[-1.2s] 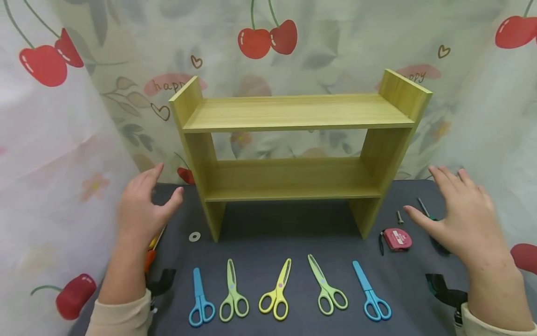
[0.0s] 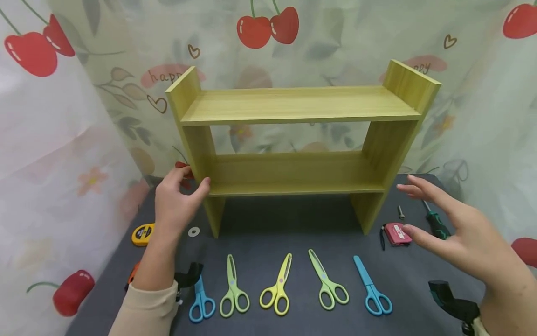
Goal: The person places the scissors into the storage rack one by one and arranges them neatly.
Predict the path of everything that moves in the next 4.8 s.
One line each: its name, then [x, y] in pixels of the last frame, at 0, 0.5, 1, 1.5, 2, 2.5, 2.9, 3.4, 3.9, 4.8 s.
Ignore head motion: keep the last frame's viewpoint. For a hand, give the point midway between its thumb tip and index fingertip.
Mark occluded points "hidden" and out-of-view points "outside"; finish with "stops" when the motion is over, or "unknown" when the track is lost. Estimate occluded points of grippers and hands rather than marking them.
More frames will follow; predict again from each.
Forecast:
blue scissors: [372, 289] [372, 289] [372, 289] [372, 289] [372, 289] [372, 289] [373, 291] [374, 289] [385, 284] [406, 269]
right hand: [401, 206] [390, 221] [385, 239] [385, 248] [383, 267] [382, 285] [380, 291] [381, 291] [391, 288] [414, 275]

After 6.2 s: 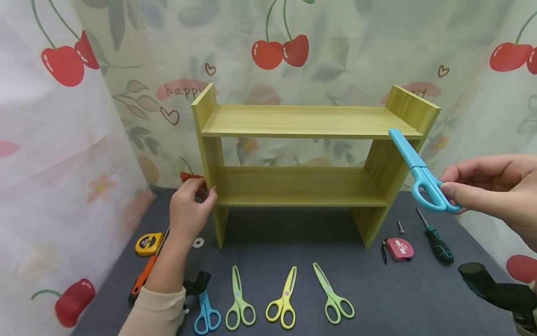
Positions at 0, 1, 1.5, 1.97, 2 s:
blue scissors: [421, 175] [333, 77] [278, 72] [247, 88] [245, 90]
right hand: [434, 185] [342, 89] [290, 84] [260, 98] [258, 100]

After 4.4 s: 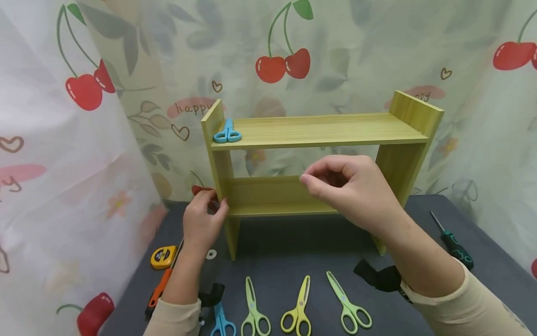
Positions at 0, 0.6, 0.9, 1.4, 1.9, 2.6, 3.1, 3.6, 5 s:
light green scissors: [347, 305] [347, 305] [347, 305] [347, 305] [347, 305] [347, 305] [349, 303] [349, 301] [408, 263]
right hand: [302, 182] [333, 232] [344, 250] [351, 263] [354, 265] [356, 288] [356, 303] [360, 301] [418, 268]

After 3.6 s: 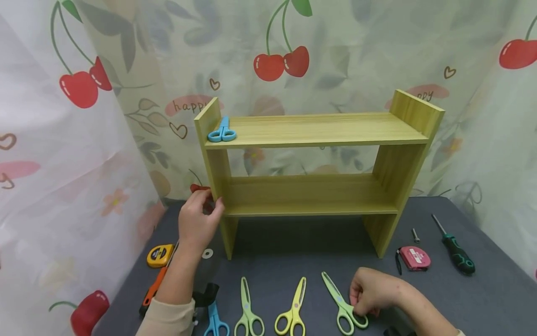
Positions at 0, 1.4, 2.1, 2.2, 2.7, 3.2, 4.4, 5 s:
light green scissors: [343, 305] [402, 268] [426, 230] [428, 222] [424, 186] [407, 148] [319, 112] [278, 117]
right hand: [356, 305] [416, 273] [434, 240] [436, 232] [432, 200] [415, 160] [331, 121] [292, 125]

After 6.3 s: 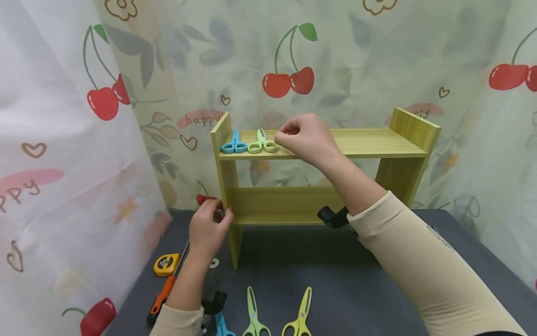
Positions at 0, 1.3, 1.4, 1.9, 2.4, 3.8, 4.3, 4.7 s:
right hand: [279, 141] [346, 181] [351, 186] [363, 211] [364, 232] [305, 318] [308, 330] [312, 329]

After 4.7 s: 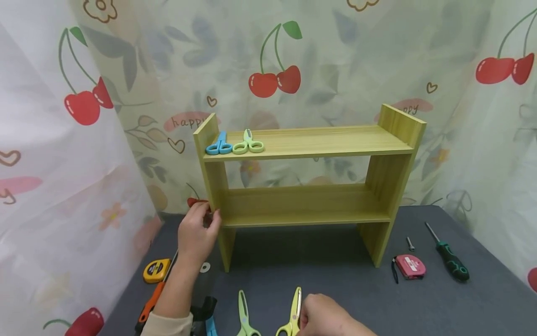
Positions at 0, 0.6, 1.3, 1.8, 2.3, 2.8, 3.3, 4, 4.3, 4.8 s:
yellow scissors: [293, 322] [300, 314] [321, 289] [340, 273] [363, 261] [379, 243] [386, 210] [371, 164] [356, 151] [325, 131]
right hand: [304, 329] [315, 313] [335, 289] [356, 278] [380, 270] [391, 250] [401, 220] [386, 177] [370, 160] [341, 140]

